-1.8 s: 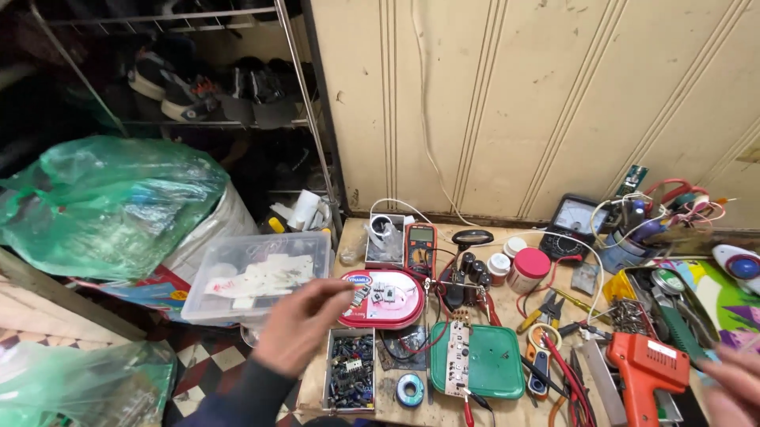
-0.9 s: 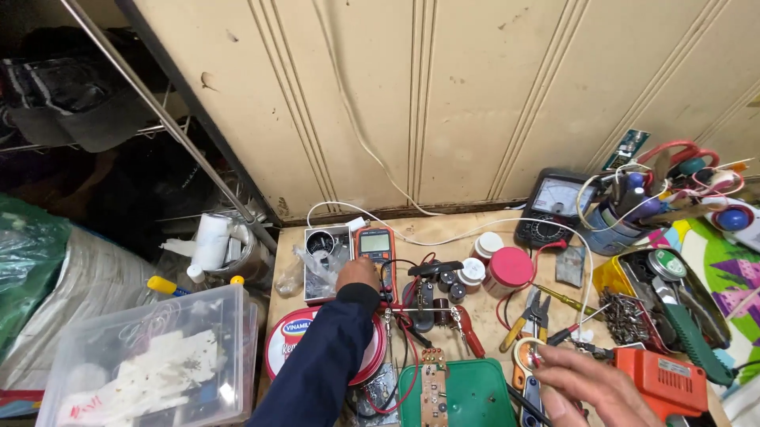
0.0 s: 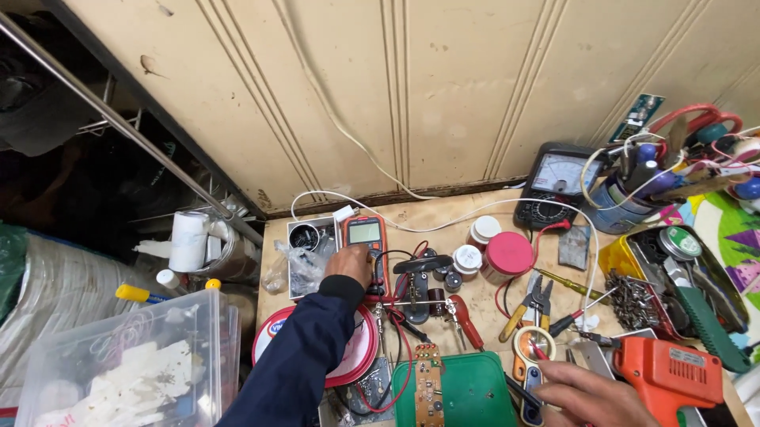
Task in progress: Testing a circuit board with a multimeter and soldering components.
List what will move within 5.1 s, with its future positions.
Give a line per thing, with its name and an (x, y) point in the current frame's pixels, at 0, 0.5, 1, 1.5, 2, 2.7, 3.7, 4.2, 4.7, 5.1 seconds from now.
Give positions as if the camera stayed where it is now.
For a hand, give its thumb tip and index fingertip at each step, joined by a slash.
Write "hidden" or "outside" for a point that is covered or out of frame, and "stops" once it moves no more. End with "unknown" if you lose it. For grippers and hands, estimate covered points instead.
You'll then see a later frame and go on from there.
red multimeter probe: hidden hidden (359, 302) (359, 302) (359, 302) (359, 302) (359, 302) (359, 302) (359, 302) (382, 282)
helping-hands stand with magnifier: (417, 293) (417, 293) (417, 293) (417, 293) (423, 294) (452, 270) (440, 277) stops
left hand: (361, 259)/(364, 261) (366, 263)/(368, 266) (368, 262)/(366, 266) (387, 288)/(387, 246) (416, 271)/(412, 275) (447, 252)/(444, 262) (397, 347)/(399, 335) (422, 303)/(414, 313) (425, 270)/(421, 272) (387, 243)/(385, 253)
right hand: (558, 401)/(533, 384) (549, 409)/(534, 391) (559, 416)/(538, 393) (553, 418)/(534, 388) (522, 422)/(509, 400) outside/(523, 394) outside/(509, 406) (539, 412)/(529, 393) (526, 405)/(517, 385) (527, 409)/(518, 389)

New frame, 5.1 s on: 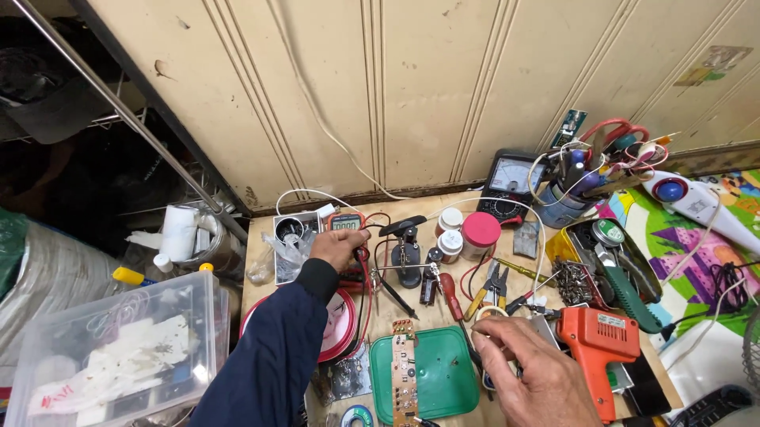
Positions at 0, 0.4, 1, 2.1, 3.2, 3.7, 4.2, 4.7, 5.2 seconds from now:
red multimeter probe: (362, 263) (360, 268) (351, 263) (217, 277) outside outside outside outside outside
black multimeter probe: (398, 299) (397, 298) (399, 298) (231, 262) outside outside outside outside outside
left hand: (367, 232)/(365, 241) (364, 234)/(367, 236) (366, 235)/(365, 251) (229, 303)/(256, 275) outside outside outside outside outside
right hand: (480, 343)/(474, 331) (411, 229)/(408, 213) (387, 260)/(405, 232) (387, 222)/(417, 219) outside outside outside outside outside

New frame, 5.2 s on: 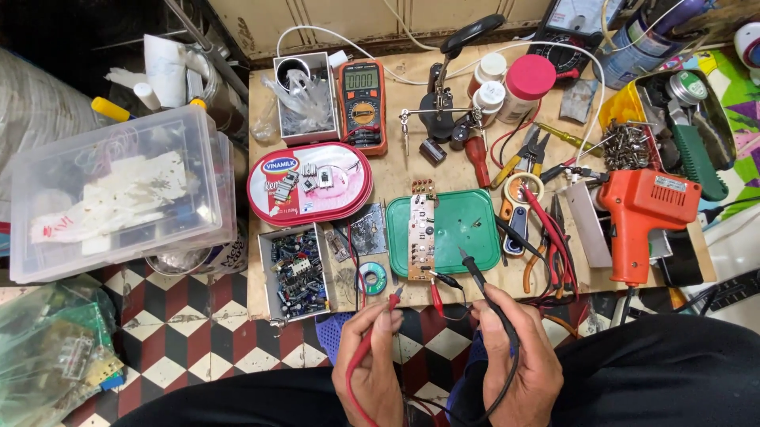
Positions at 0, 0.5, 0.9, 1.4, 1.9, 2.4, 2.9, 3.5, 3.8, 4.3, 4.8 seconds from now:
red multimeter probe: (380, 320) (383, 311) (383, 306) (388, 299) (390, 299) (390, 298) (387, 299) (389, 297) (389, 298) (393, 295) (395, 294)
black multimeter probe: (479, 280) (471, 282) (465, 283) (458, 285) (453, 287) (454, 287) (453, 287) (452, 288) (453, 288) (464, 290) (459, 298)
left hand: (384, 318)/(384, 301) (394, 314)/(387, 294) (392, 306)/(392, 289) (398, 299)/(399, 285) (398, 297)/(400, 282) (399, 295)/(401, 281) (398, 294)/(401, 281) (399, 294)/(402, 281) (399, 294)/(403, 281) stops
right hand: (486, 314)/(485, 289) (478, 316)/(479, 291) (473, 315)/(474, 291) (468, 316)/(468, 294) (463, 316)/(464, 293) (463, 317)/(464, 293) (463, 318)/(464, 293) (461, 319)/(462, 293) (463, 316)/(463, 293) (478, 313)/(481, 296) (466, 319)/(467, 296)

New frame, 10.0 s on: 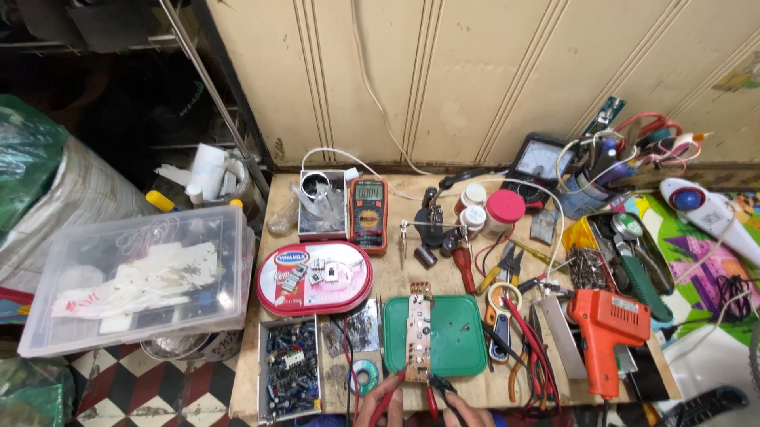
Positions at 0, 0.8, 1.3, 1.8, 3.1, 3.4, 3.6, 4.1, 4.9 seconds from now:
left hand: (398, 393)/(400, 377) (395, 391)/(400, 376) (395, 391)/(399, 375) (394, 391)/(399, 374) (403, 376)/(406, 365) (402, 381)/(407, 371) (399, 390)/(398, 374) (400, 393)/(404, 376) (389, 385)/(389, 374)

